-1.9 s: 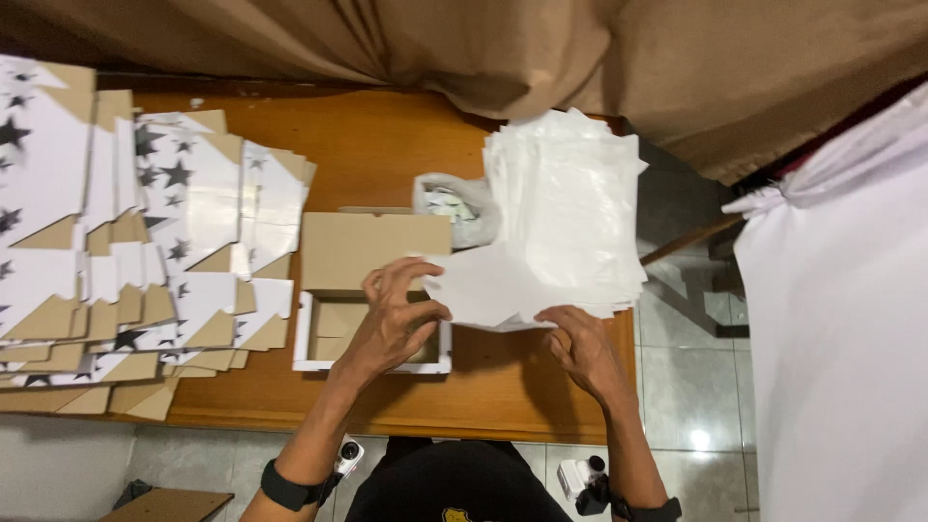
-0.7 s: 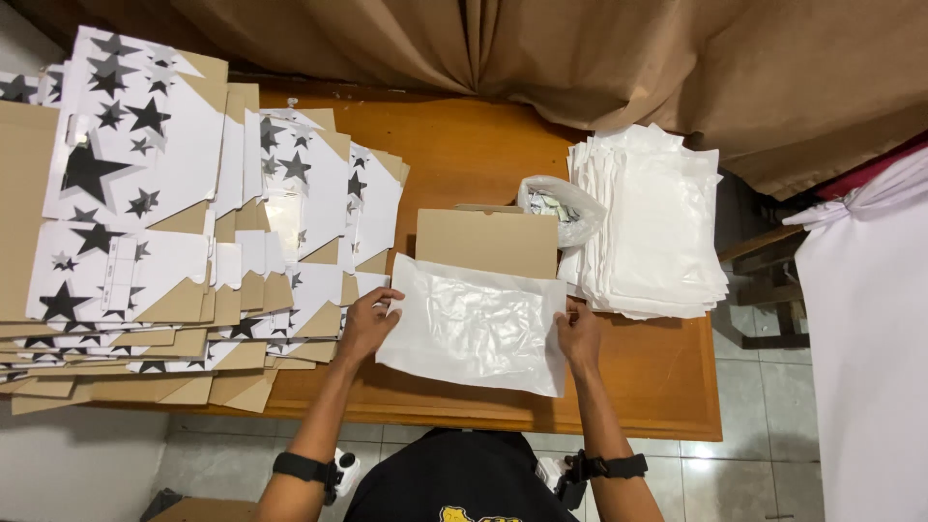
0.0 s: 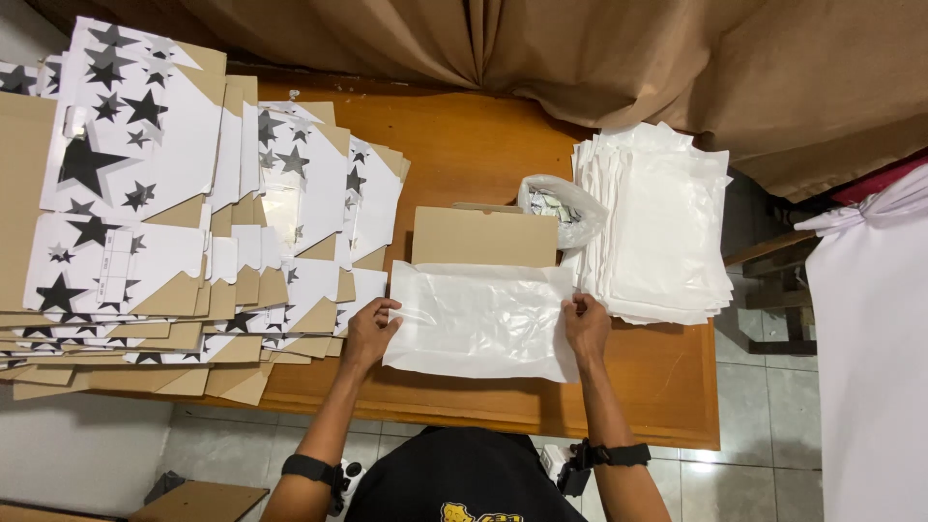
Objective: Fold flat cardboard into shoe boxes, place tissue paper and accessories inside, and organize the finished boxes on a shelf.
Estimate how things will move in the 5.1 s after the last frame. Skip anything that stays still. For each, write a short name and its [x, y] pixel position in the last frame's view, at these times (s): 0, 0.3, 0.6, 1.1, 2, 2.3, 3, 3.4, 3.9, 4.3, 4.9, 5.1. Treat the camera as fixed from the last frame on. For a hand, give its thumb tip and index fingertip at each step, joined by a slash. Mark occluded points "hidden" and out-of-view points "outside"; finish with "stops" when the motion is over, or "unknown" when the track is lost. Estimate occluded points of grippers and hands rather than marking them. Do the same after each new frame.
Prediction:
white tissue paper sheet: [480, 320] [477, 320] [479, 312] [482, 304] [477, 305] [473, 307] [478, 307] [463, 299] stops
star-patterned shoe box: [483, 255] [483, 255] [483, 255] [483, 255] [483, 255] [475, 250] [474, 262] [466, 258] [455, 260] stops
plastic bag of sachets: [561, 210] [561, 210] [561, 210] [561, 210] [561, 210] [561, 210] [561, 210] [561, 210] [569, 160] [574, 178] [573, 206] [570, 216]
left hand: [401, 321]/[399, 309] [401, 311]/[390, 292] [439, 317]/[444, 304] [440, 311]/[459, 289] [446, 321]/[454, 280] [432, 325]/[450, 289] [445, 313]/[453, 293] [516, 264]/[506, 247] [541, 239]/[535, 216] [526, 259]/[543, 230] [527, 268]/[534, 252] [522, 275]/[524, 261]
right hand: [566, 301]/[572, 301] [555, 306]/[570, 287] [520, 326]/[501, 298] [507, 325]/[497, 280] [506, 307]/[497, 284] [507, 308]/[500, 279] [500, 308]/[492, 285] [539, 252]/[542, 244] [553, 230]/[553, 216] [563, 253]/[568, 244] [550, 256]/[541, 240] [555, 256]/[552, 239]

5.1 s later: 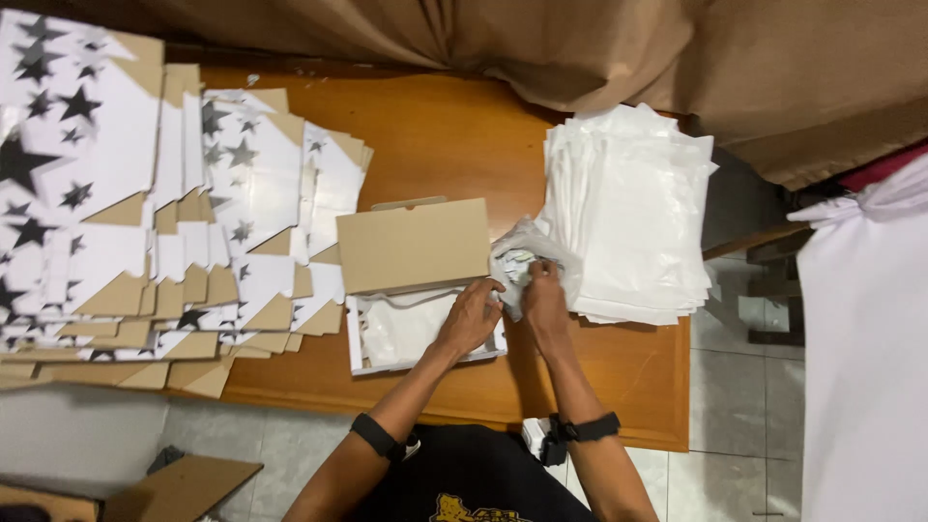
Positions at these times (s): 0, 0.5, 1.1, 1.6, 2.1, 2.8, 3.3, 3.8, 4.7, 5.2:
star-patterned shoe box: [420, 287] [425, 282] [427, 286] [445, 286] [445, 324] stops
plastic bag of sachets: [531, 265] [571, 267] stops
small sachet: [535, 267] [425, 316] [425, 316] [425, 316] hidden hidden hidden hidden hidden hidden
left hand: [495, 306]/[499, 291] [390, 311]/[385, 302] [371, 343]/[348, 319] [382, 266]/[353, 251] [336, 300]/[363, 294] [427, 372]/[423, 333] [421, 362]/[431, 339] [422, 361]/[431, 341] [430, 373]/[429, 350] [436, 371]/[432, 351]
right hand: [533, 286]/[532, 268] [459, 316]/[455, 289] [487, 331]/[499, 304] [495, 280]/[532, 244] [565, 299]/[540, 286] [453, 370]/[456, 332] [473, 358]/[452, 330] [464, 365]/[452, 331] [454, 370]/[443, 352] [454, 368]/[444, 352]

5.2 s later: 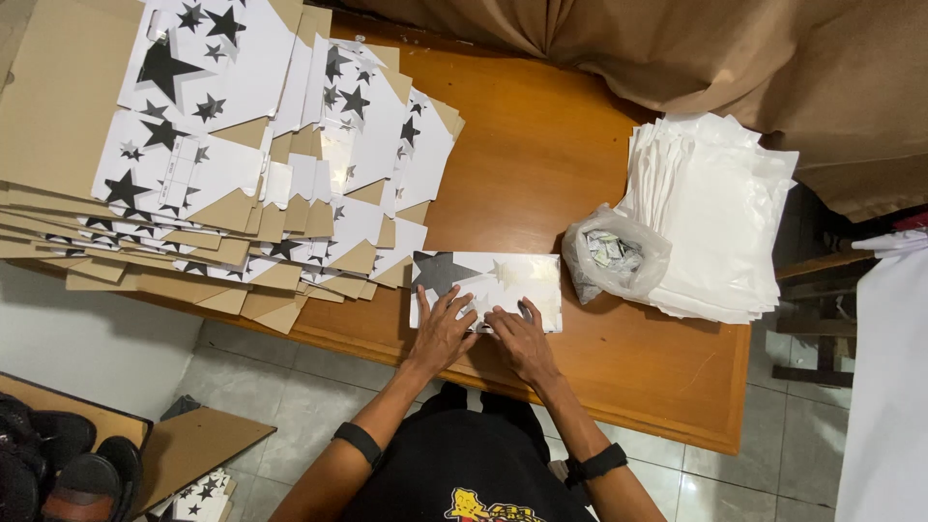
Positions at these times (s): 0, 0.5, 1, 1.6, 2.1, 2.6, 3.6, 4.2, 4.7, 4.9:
star-patterned shoe box: [486, 290] [485, 292] [464, 277] [490, 269] outside outside hidden hidden hidden hidden
left hand: [476, 337]/[474, 317] [476, 338]/[474, 319] [497, 359]/[491, 342] [518, 354]/[467, 331] outside outside unknown
right hand: [496, 334]/[489, 316] [495, 338]/[487, 314] [517, 278]/[534, 242] [551, 324]/[553, 270] [395, 521]/[367, 466] outside unknown

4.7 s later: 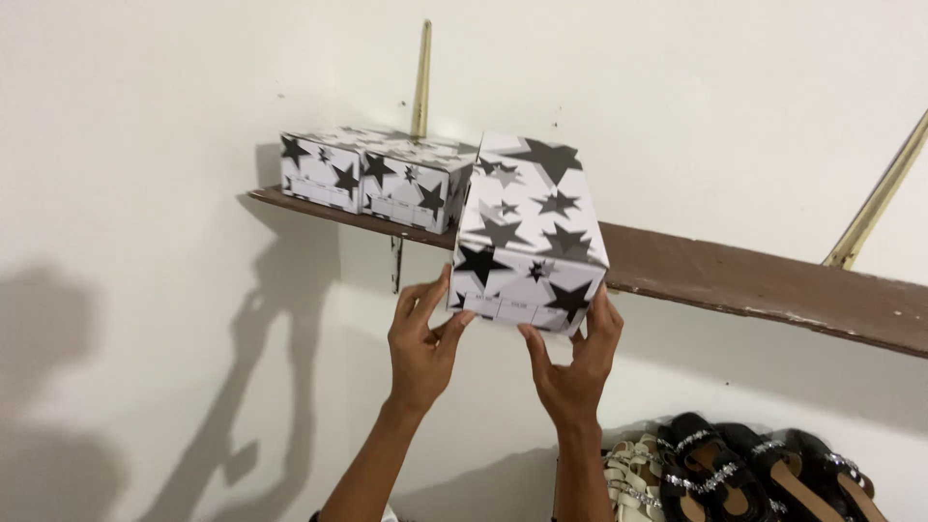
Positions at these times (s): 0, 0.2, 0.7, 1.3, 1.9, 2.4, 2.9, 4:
star-patterned shoe box: [528, 232] [525, 212] [506, 218] [499, 213] [499, 225] hidden hidden hidden
left hand: [469, 311]/[452, 269] [468, 276]/[451, 232] [461, 258]/[440, 217] [471, 277]/[473, 249] [456, 338]/[460, 311] outside/[542, 496] outside outside
right hand: [523, 326]/[595, 285] [518, 294]/[591, 253] [502, 281]/[565, 252] [488, 285]/[508, 259] [490, 350]/[504, 323] outside outside unknown

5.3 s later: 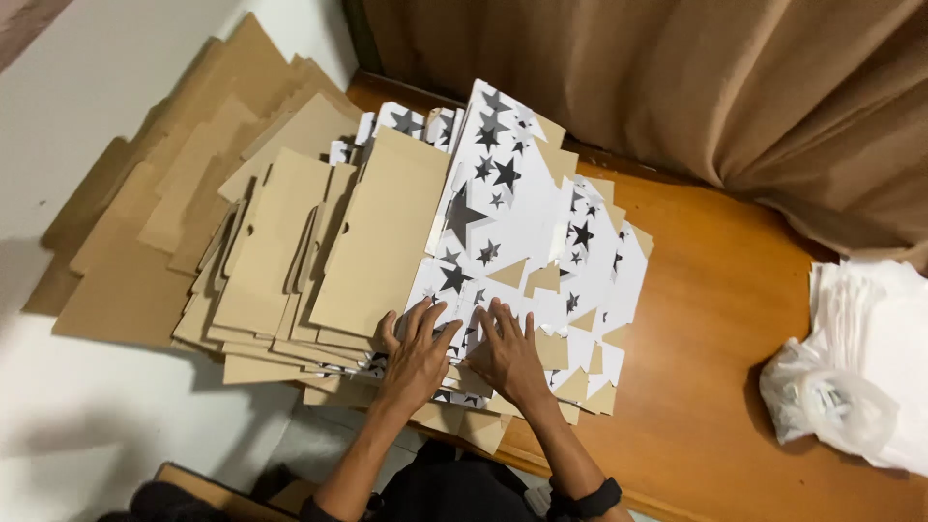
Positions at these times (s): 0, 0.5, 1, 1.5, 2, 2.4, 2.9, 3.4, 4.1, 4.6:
star-patterned shoe box: [442, 239] [437, 225] [547, 282] outside outside outside outside outside [724, 475] [710, 476]
left hand: [444, 357]/[456, 325] [430, 343]/[456, 327] [543, 363]/[561, 364] outside/[707, 514] outside [673, 520]/[663, 506] [652, 512]/[652, 481] [647, 474]/[652, 438] [653, 487]/[606, 416] outside/[618, 426]
right hand: [465, 365]/[483, 307] [465, 360]/[473, 311] [589, 380]/[599, 367] outside outside outside outside outside/[807, 495] [689, 442]/[710, 410] [659, 424]/[700, 365]

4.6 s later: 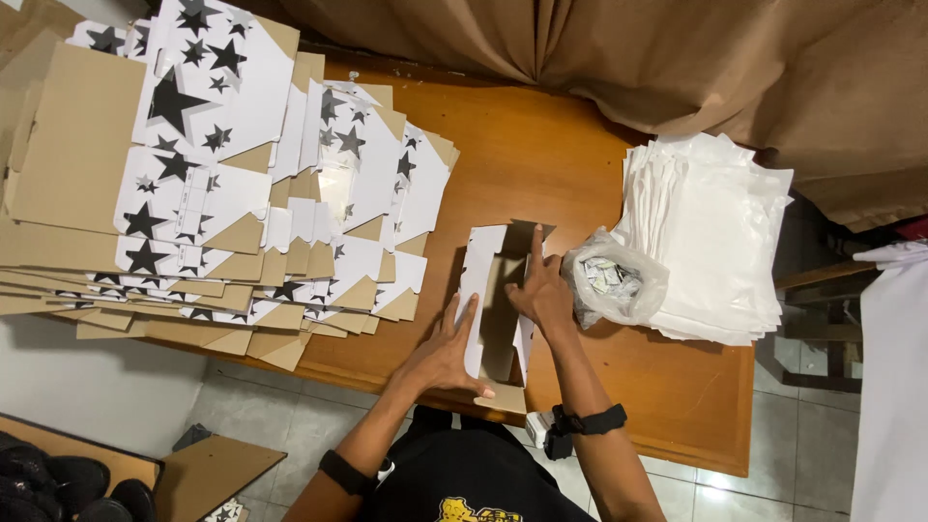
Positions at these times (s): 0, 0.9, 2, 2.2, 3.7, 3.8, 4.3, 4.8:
star-patterned shoe box: [500, 309] [496, 306] [486, 306] [486, 307] [481, 316] stops
left hand: [491, 401]/[471, 294] [480, 322]/[475, 288] [493, 305]/[473, 254] [493, 305]/[471, 253] [490, 320]/[470, 264] [491, 322]/[471, 264] [488, 317]/[473, 265] [489, 316]/[479, 265]
right hand: [510, 287]/[544, 224] [519, 302]/[524, 280] [492, 342]/[499, 340] [495, 338]/[502, 333] [513, 269]/[518, 242] [513, 261]/[509, 233] [508, 286]/[497, 271] [509, 292]/[497, 276]

